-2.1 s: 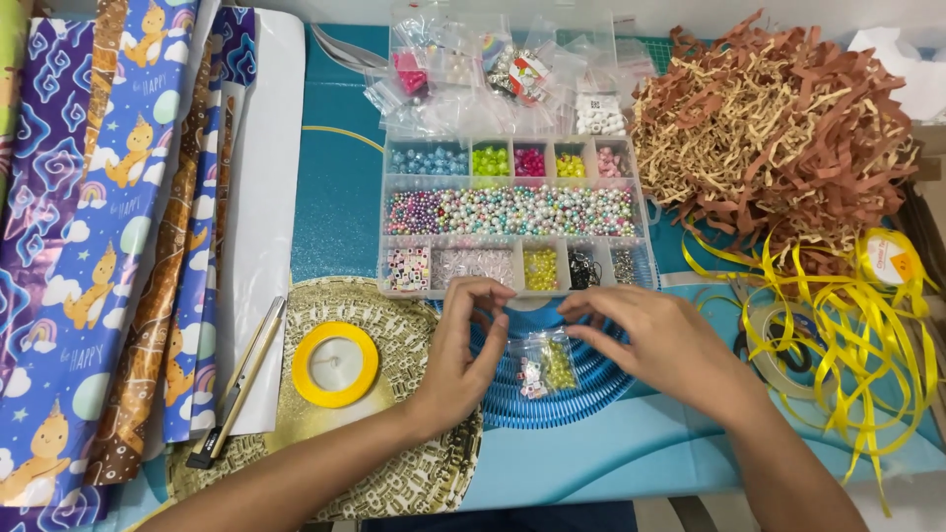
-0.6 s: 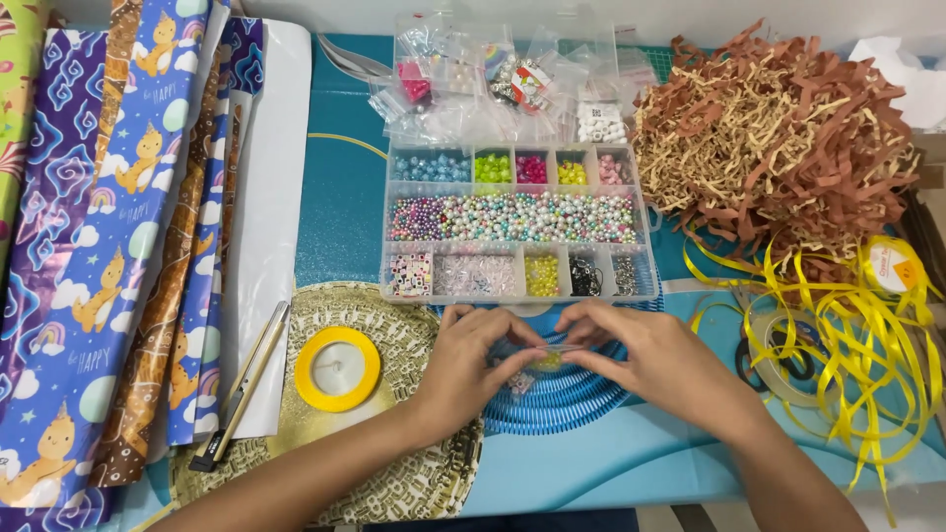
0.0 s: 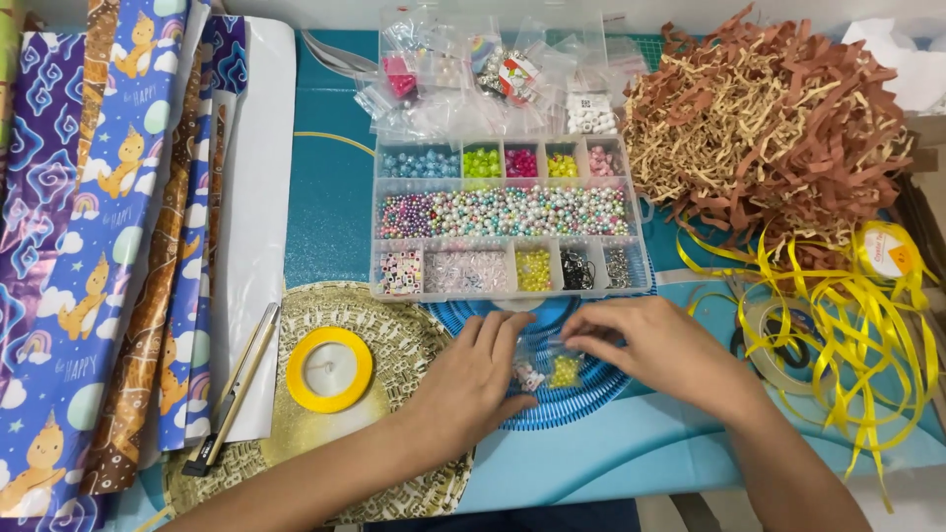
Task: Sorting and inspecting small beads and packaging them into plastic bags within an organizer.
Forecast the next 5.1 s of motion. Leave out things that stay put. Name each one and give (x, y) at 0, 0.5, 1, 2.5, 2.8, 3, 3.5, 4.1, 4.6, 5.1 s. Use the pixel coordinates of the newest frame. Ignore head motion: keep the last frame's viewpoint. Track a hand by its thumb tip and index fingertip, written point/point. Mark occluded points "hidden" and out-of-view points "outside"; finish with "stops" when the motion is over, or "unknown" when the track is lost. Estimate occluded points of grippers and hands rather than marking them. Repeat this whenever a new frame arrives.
left hand: (539, 404)/(530, 317) (559, 386)/(556, 336) (457, 78)/(491, 69) (536, 349)/(524, 335) (536, 333)/(515, 326) (533, 335)/(521, 309) (545, 361)/(517, 306) (532, 351)/(506, 301) (527, 325)/(517, 326) (542, 329)/(527, 283)
right hand: (568, 348)/(565, 342) (574, 336)/(569, 318) (579, 309)/(568, 294) (533, 338)/(545, 318) (546, 324)/(544, 325) (541, 330)/(549, 330) (553, 331)/(555, 319) (551, 325)/(554, 319) (540, 333)/(543, 324) (539, 335)/(543, 335)

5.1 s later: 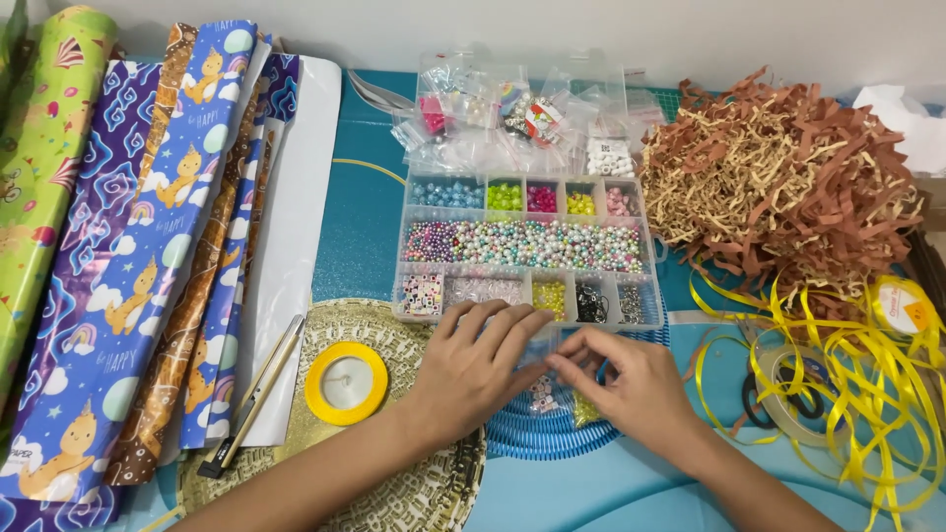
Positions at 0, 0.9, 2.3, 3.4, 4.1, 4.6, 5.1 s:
left hand: (557, 357)/(544, 311) (555, 373)/(544, 331) (550, 369)/(538, 324) (552, 378)/(538, 329) stops
right hand: (553, 364)/(556, 364) (557, 363)/(547, 346) (550, 362)/(546, 347) (618, 322)/(602, 314) (604, 322)/(590, 318) (602, 324)/(588, 322) (605, 324)/(592, 327)

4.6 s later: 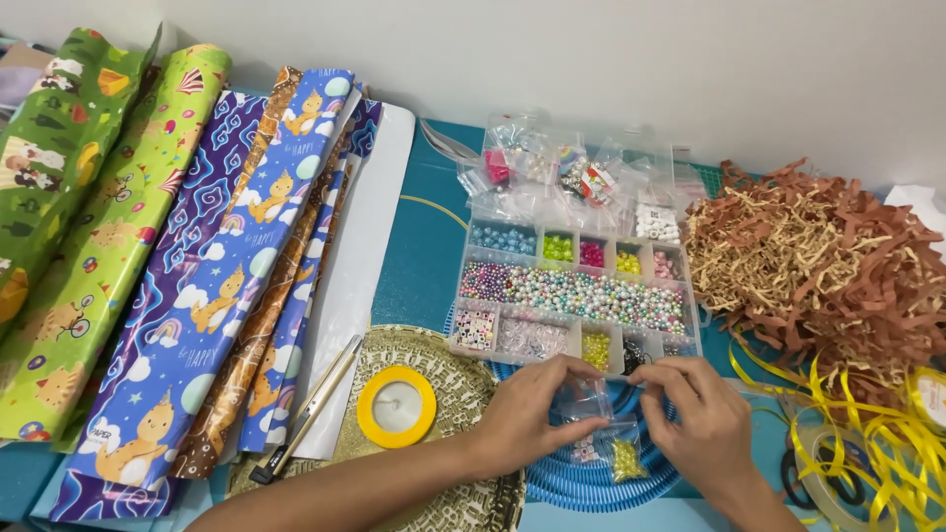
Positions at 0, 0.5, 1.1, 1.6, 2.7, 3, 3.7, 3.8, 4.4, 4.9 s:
left hand: (608, 429)/(597, 376) (610, 429)/(598, 377) (608, 430)/(597, 375) (603, 426)/(589, 370) (600, 419)/(589, 371) (599, 420)/(588, 373) (602, 422)/(590, 382) (602, 423)/(589, 381) (602, 423)/(590, 386) (594, 415)/(584, 386)
right hand: (652, 379)/(638, 376) (654, 380)/(642, 381) (642, 385)/(633, 380) (619, 393)/(617, 382) (603, 407)/(594, 391) (603, 407)/(594, 391) (602, 412)/(594, 393) (603, 412)/(594, 392) (606, 408)/(588, 395) (600, 407)/(586, 393)

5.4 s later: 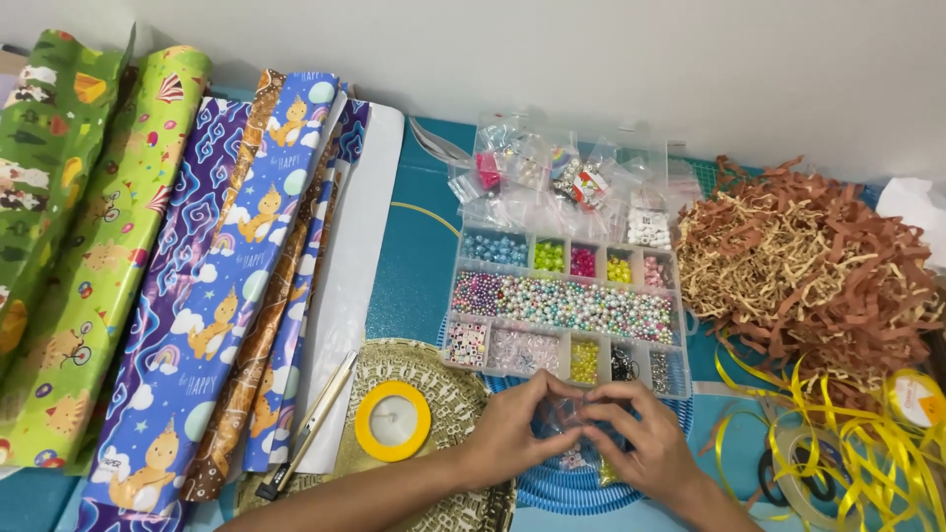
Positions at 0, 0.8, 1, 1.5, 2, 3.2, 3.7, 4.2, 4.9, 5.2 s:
left hand: (585, 434)/(576, 397) (581, 424)/(571, 391) (581, 424)/(574, 393) (583, 426)/(575, 391) (582, 423)/(569, 383) (581, 427)/(571, 383) (582, 427)/(571, 384) (580, 418)/(568, 374) (585, 426)/(573, 379) (590, 428)/(581, 382)
right hand: (587, 429)/(582, 408) (587, 423)/(580, 401) (586, 422)/(579, 404) (586, 421)/(583, 406) (587, 421)/(584, 403) (495, 299)/(471, 288) (491, 297)/(472, 293) (493, 289)/(483, 282) (599, 396)/(593, 386) (604, 406)/(598, 395)

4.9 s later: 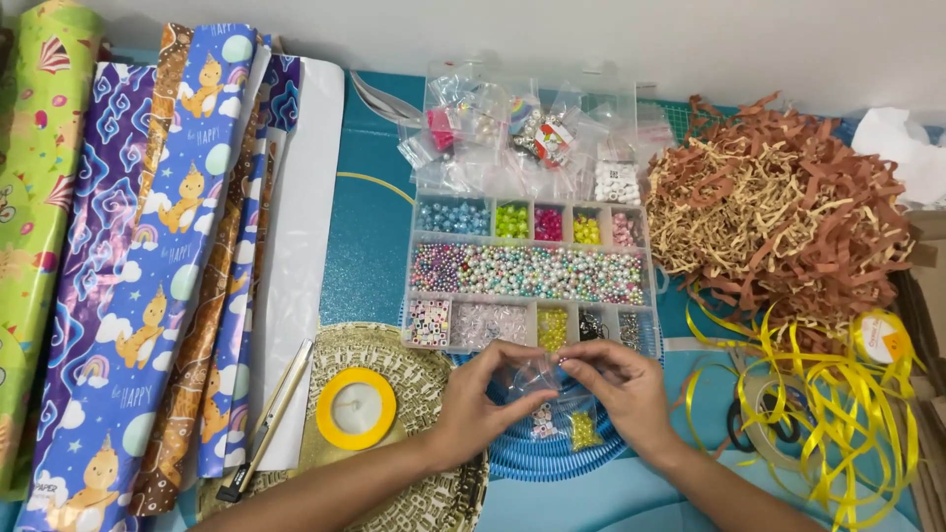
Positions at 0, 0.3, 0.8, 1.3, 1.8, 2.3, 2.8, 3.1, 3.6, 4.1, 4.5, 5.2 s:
small clear zip bag: (534, 378) (539, 381) (535, 384) (538, 389) (545, 394) stops
left hand: (553, 400)/(539, 352) (558, 402)/(547, 356) (555, 395)/(553, 378) (529, 358)/(566, 392) (544, 373)/(571, 390) (543, 375)/(571, 387) (540, 371)/(564, 387) (541, 370)/(568, 379) stops
right hand: (569, 366)/(563, 355) (573, 376)/(566, 366) (566, 378)/(560, 368) (574, 370)/(563, 359) (571, 372)/(560, 361) (572, 375)/(560, 359) (576, 372)/(573, 341) (577, 368)/(571, 342) (573, 369)/(566, 336) (572, 374)/(562, 337) (581, 364)/(578, 361) (570, 365)/(568, 360)

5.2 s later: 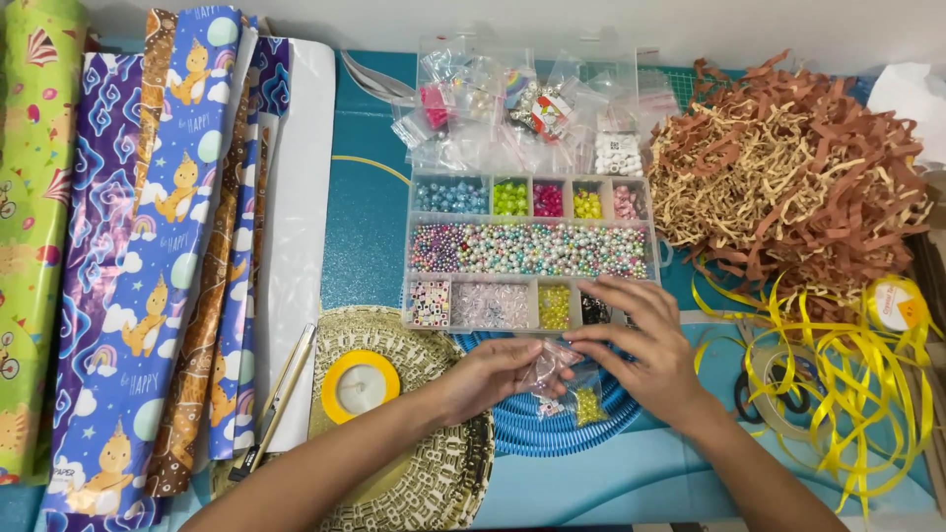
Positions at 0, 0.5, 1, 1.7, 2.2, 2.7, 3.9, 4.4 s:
right hand: (571, 343)/(569, 338) (578, 337)/(564, 325) (441, 254)/(430, 247) (445, 250)/(439, 245) (575, 336)/(567, 335) (571, 338)/(562, 337) (576, 336)/(555, 301) (449, 250)/(435, 242)

